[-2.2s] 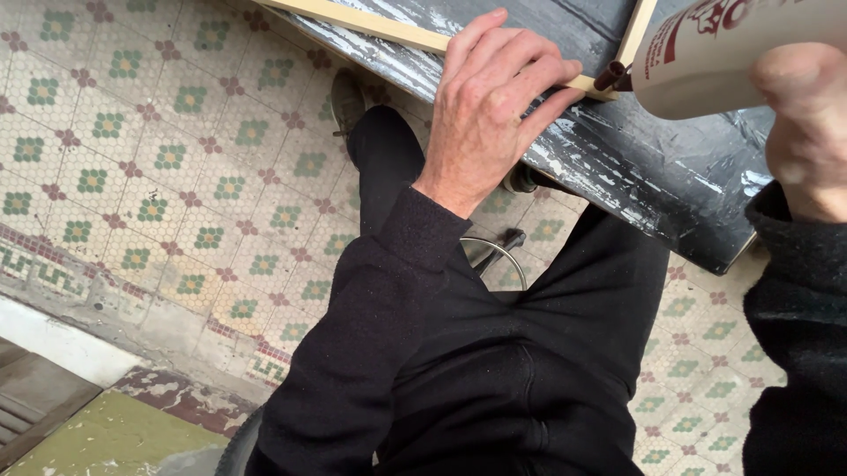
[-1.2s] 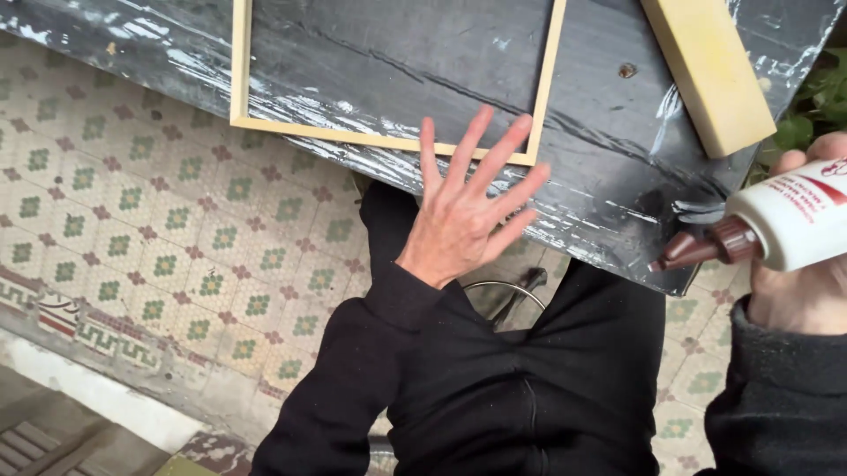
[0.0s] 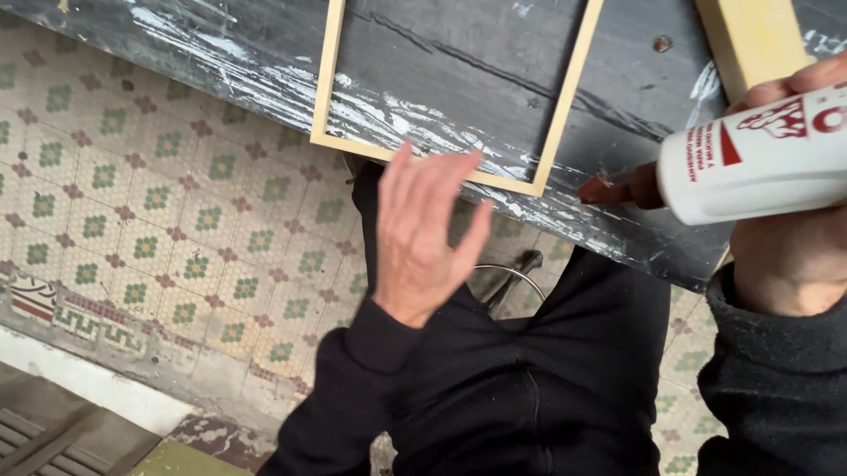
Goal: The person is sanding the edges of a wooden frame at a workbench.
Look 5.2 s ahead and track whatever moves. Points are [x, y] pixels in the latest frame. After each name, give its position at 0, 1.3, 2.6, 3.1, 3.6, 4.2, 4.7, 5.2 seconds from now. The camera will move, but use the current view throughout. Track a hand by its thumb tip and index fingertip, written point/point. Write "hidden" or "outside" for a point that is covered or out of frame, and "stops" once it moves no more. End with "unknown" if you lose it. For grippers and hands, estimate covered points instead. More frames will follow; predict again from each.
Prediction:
light wooden rectangular frame: [450, 66] [473, 44] [436, 22] [413, 74] [411, 91] [427, 107] [418, 93] [419, 60]
white glue bottle with brown nozzle: [761, 161] [793, 205] [833, 136] [771, 131] [708, 126] [674, 142] [778, 200] [845, 237]
left hand: [473, 197]/[462, 142] [552, 235]/[544, 166] [418, 150]/[432, 117] [561, 162]/[574, 127] [559, 166]/[574, 137] [557, 163]/[565, 136] [558, 168]/[566, 143] [580, 239]/[596, 179]
right hand: outside/[801, 124] outside/[804, 177] outside unknown

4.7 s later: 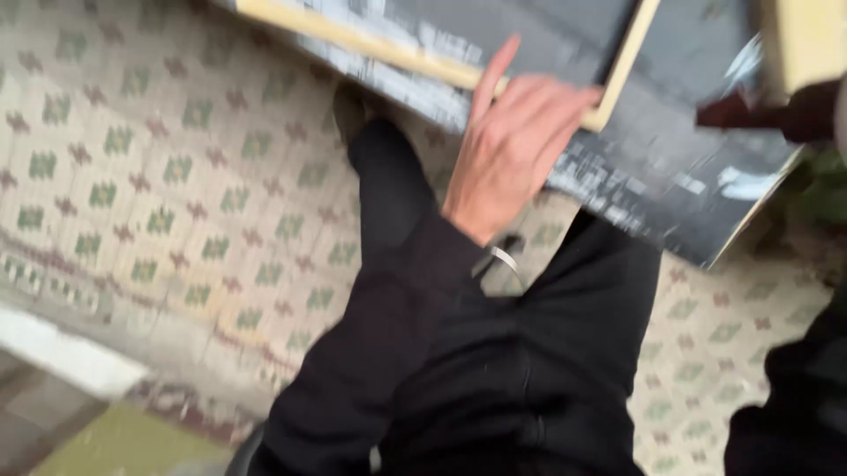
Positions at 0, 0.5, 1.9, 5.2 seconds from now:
light wooden rectangular frame: [450, 33] outside [498, 31] outside
white glue bottle with brown nozzle: [772, 172] [818, 229] hidden hidden
left hand: [577, 127]/[591, 99] [587, 203]/[613, 140] [583, 173]/[568, 98] [515, 260]/[520, 215]

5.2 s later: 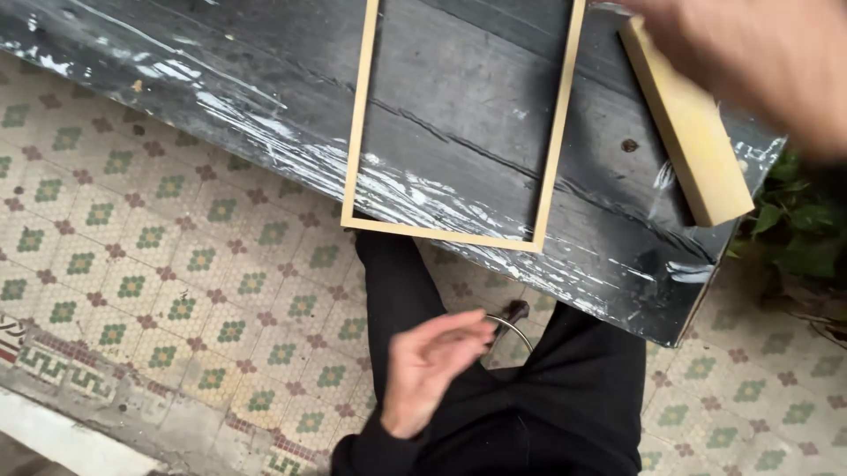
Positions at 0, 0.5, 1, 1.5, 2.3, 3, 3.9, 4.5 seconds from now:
light wooden rectangular frame: [466, 106] [452, 129] [450, 136] [386, 170] [447, 359] outside outside outside
left hand: [482, 352]/[485, 306] [489, 282]/[485, 255] [486, 261]/[493, 237] [450, 323]/[457, 303] [491, 431]/[459, 389] outside outside outside
right hand: [689, 74]/[662, 8] [540, 302]/[527, 233] [562, 324]/[554, 274] [601, 373]/[584, 290] [517, 414]/[521, 327] outside/[378, 458] outside outside

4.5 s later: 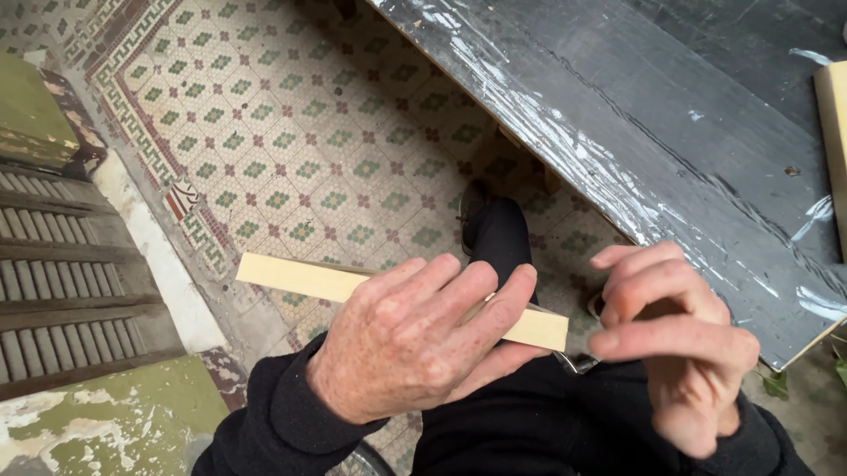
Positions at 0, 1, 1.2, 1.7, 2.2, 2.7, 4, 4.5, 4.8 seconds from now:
light wooden rectangular frame: [402, 301] [455, 279] [464, 285] [447, 274] [371, 277] [390, 277] [423, 238] [425, 242] [433, 235]
left hand: [527, 344]/[528, 270] [268, 257]/[214, 209] [435, 297]/[436, 239] [414, 293]/[445, 253] [521, 330]/[514, 318] [509, 329]/[528, 304] [579, 326]/[594, 285] [598, 336]/[607, 287] [595, 343]/[605, 301]
right hand: [703, 444]/[604, 356] [542, 333]/[645, 228] [509, 326]/[599, 229] [516, 352]/[556, 259] [560, 400]/[623, 325] [523, 354]/[653, 239] [614, 409]/[619, 314] [629, 432]/[621, 337] [627, 426]/[622, 319]

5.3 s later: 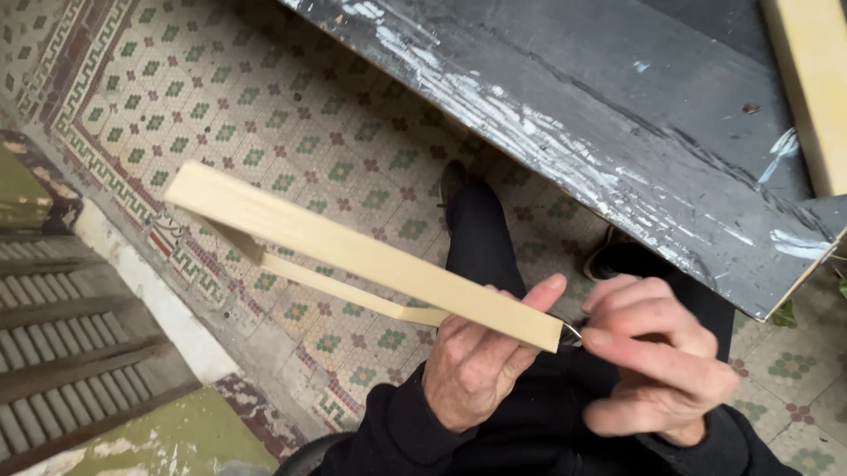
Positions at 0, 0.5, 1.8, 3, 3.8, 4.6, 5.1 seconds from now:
light wooden rectangular frame: [357, 268] [386, 298] [342, 283] [333, 282] [331, 281] [320, 282] [319, 281]
left hand: [552, 336]/[556, 290] [539, 292]/[537, 268] [449, 326]/[421, 321] [464, 326]/[430, 327] [466, 323]/[435, 320] [472, 325]/[438, 317] [473, 321]/[439, 317]
right hand: [613, 428]/[603, 349] [454, 327]/[503, 195] [467, 381]/[486, 278] [462, 423]/[464, 324] [476, 405]/[494, 315] [501, 404]/[514, 303] [500, 444]/[499, 324]

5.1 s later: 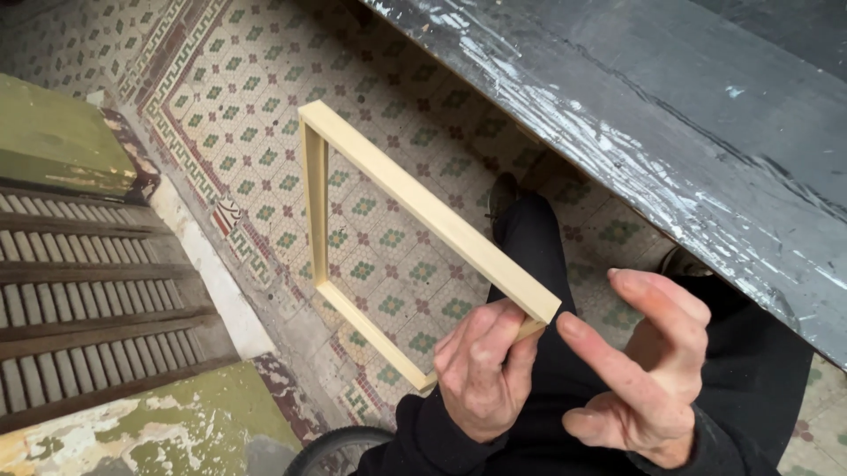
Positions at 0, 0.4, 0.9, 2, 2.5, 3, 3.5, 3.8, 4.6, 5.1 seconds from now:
light wooden rectangular frame: [404, 251] [412, 245] [416, 257] [410, 290] [411, 321] [416, 328] [380, 321] [376, 312] [441, 305] [535, 341]
left hand: [543, 314]/[517, 301] [537, 314]/[512, 305] [521, 316]/[497, 316] [467, 324]/[450, 291] [479, 355]/[469, 305] [485, 367]/[476, 317] [485, 332]/[481, 295] [525, 313]/[519, 301] [455, 337]/[427, 302] [455, 320]/[448, 280]
right hand: [569, 429]/[575, 318] [584, 426]/[588, 314] [537, 416]/[551, 307] [543, 383]/[542, 288] [540, 426]/[516, 321] [563, 440]/[526, 328] [487, 359]/[499, 241] [381, 367]/[355, 246] [491, 327]/[527, 218] [488, 362]/[538, 262]

